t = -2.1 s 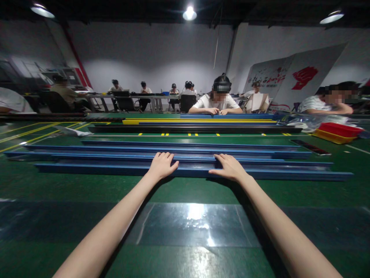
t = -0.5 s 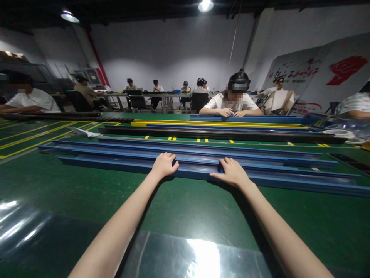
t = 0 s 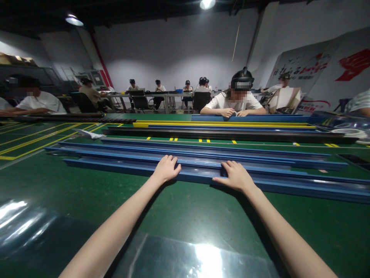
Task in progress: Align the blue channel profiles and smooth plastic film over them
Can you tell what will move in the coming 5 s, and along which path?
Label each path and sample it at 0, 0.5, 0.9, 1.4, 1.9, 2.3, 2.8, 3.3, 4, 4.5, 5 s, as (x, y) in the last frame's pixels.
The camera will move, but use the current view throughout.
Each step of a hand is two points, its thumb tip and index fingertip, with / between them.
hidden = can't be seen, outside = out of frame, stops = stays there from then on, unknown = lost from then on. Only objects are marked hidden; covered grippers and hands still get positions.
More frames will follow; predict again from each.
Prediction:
blue channel profile: (201, 174) (200, 177) (194, 177) stops
blue channel profile: (209, 149) (209, 149) (209, 149) (208, 156) (208, 151) (207, 144) (201, 171) (198, 188) (196, 187) (193, 186) (192, 182)
left hand: (179, 165)/(177, 163) (182, 169)/(178, 166) (192, 153)/(192, 149) (193, 159)/(193, 147) (189, 156)/(190, 143) (184, 152)/(185, 135) (169, 188)/(171, 165) (169, 210)/(173, 184) (176, 207)/(177, 181) (186, 185)/(180, 182) (183, 180)/(178, 179)
right hand: (213, 179)/(220, 167) (217, 184)/(223, 171) (226, 157)/(226, 156) (225, 160)/(226, 150) (225, 156)/(225, 144) (228, 154)/(231, 137) (224, 191)/(229, 169) (223, 216)/(229, 191) (223, 211)/(229, 188) (222, 211)/(230, 190) (220, 207)/(229, 187)

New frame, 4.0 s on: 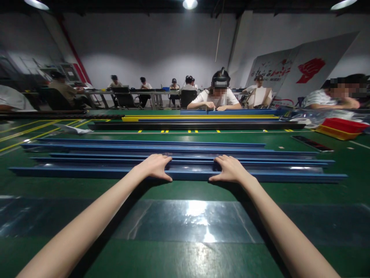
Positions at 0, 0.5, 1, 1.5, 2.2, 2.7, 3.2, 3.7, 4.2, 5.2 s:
blue channel profile: (188, 171) (185, 172) (184, 169) (183, 167) (184, 169) (181, 169) (175, 168) (170, 168) (162, 168) (154, 170)
left hand: (172, 181)/(171, 163) (180, 163)/(174, 163) (176, 160)/(172, 161) (173, 156)/(170, 159) (171, 158)/(169, 160) (181, 162)/(178, 160) (204, 164)/(199, 162) (200, 162)/(197, 161) (187, 161)/(185, 161) (200, 161)/(196, 164)
right hand: (210, 180)/(215, 164) (209, 180)/(215, 165) (208, 177)/(214, 163) (204, 175)/(211, 161) (207, 170)/(212, 162) (213, 162)/(216, 166) (214, 162)/(215, 165) (221, 161)/(221, 164) (229, 160)/(228, 166) (213, 162)/(214, 167)

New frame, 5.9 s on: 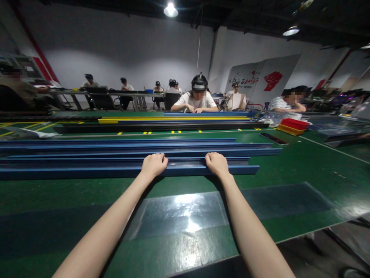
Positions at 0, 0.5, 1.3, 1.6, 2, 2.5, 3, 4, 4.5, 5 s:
blue channel profile: (119, 169) (114, 170) (111, 169) (109, 169) (109, 168) (108, 168) (108, 168) (106, 171) (99, 170) (95, 170)
left hand: (165, 157)/(163, 161) (176, 159)/(174, 161) (174, 158)/(173, 161) (171, 158)/(169, 161) (171, 157)/(170, 160) (170, 158)/(170, 159) (171, 159)/(170, 160) (171, 159)/(171, 160) (163, 159)/(163, 160) (162, 158)/(162, 160)
right hand: (208, 155)/(207, 161) (200, 157)/(200, 162) (192, 158)/(192, 161) (198, 157)/(198, 161) (207, 156)/(208, 160) (208, 156)/(207, 160) (206, 156)/(207, 160) (209, 155)/(209, 157) (201, 156)/(201, 159) (199, 156)/(199, 161)

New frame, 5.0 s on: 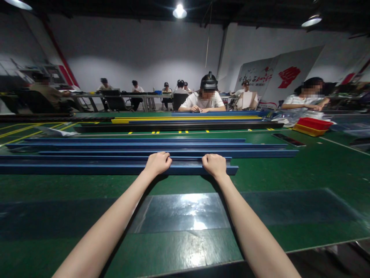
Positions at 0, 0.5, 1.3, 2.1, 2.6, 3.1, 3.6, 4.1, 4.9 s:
blue channel profile: (108, 166) (109, 166) (116, 166) (121, 165) (116, 166) (119, 165) (117, 166) (114, 165) (109, 165)
clear plastic film strip: (155, 214) (155, 214) (155, 214) (155, 214) (155, 214) (149, 211) (147, 212) (147, 209) (137, 173)
left hand: (169, 157)/(169, 159) (189, 159)/(187, 159) (184, 156)/(182, 160) (186, 155)/(182, 158) (198, 164)/(195, 168) (192, 205)/(191, 196) (192, 202)/(190, 197) (191, 195)/(189, 193) (189, 159)/(189, 161)

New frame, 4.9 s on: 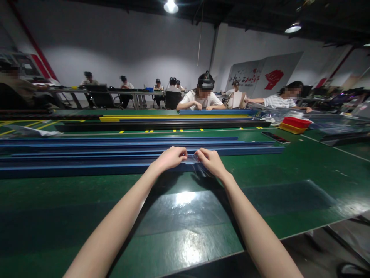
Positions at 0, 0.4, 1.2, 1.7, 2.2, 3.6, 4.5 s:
clear plastic film strip: (136, 175) (135, 170) (136, 164) (137, 163) (127, 164) (118, 163) (113, 163)
left hand: (186, 157)/(186, 160) (188, 157)/(190, 154) (192, 179)/(203, 162) (193, 172)/(195, 154) (194, 169)/(193, 156) (190, 162)/(189, 155) (186, 159)/(187, 154)
right hand: (197, 152)/(196, 159) (200, 155)/(200, 159) (211, 149)/(212, 153) (220, 149)/(219, 151) (209, 152)/(206, 150) (195, 156)/(194, 154) (201, 155)/(201, 155)

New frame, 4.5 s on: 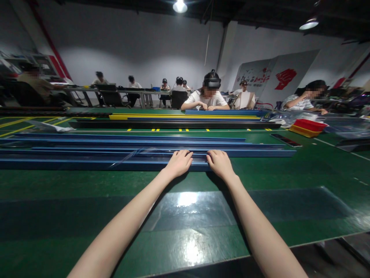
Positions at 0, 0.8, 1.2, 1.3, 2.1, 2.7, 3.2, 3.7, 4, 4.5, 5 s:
right hand: (207, 156)/(207, 155) (210, 154)/(210, 157) (217, 156)/(214, 155) (216, 156)/(213, 155) (215, 157)/(213, 157) (211, 157)/(210, 157) (217, 155)/(213, 153) (216, 156)/(211, 157) (213, 159)/(207, 159) (221, 157)/(216, 156) (212, 159)/(206, 158)

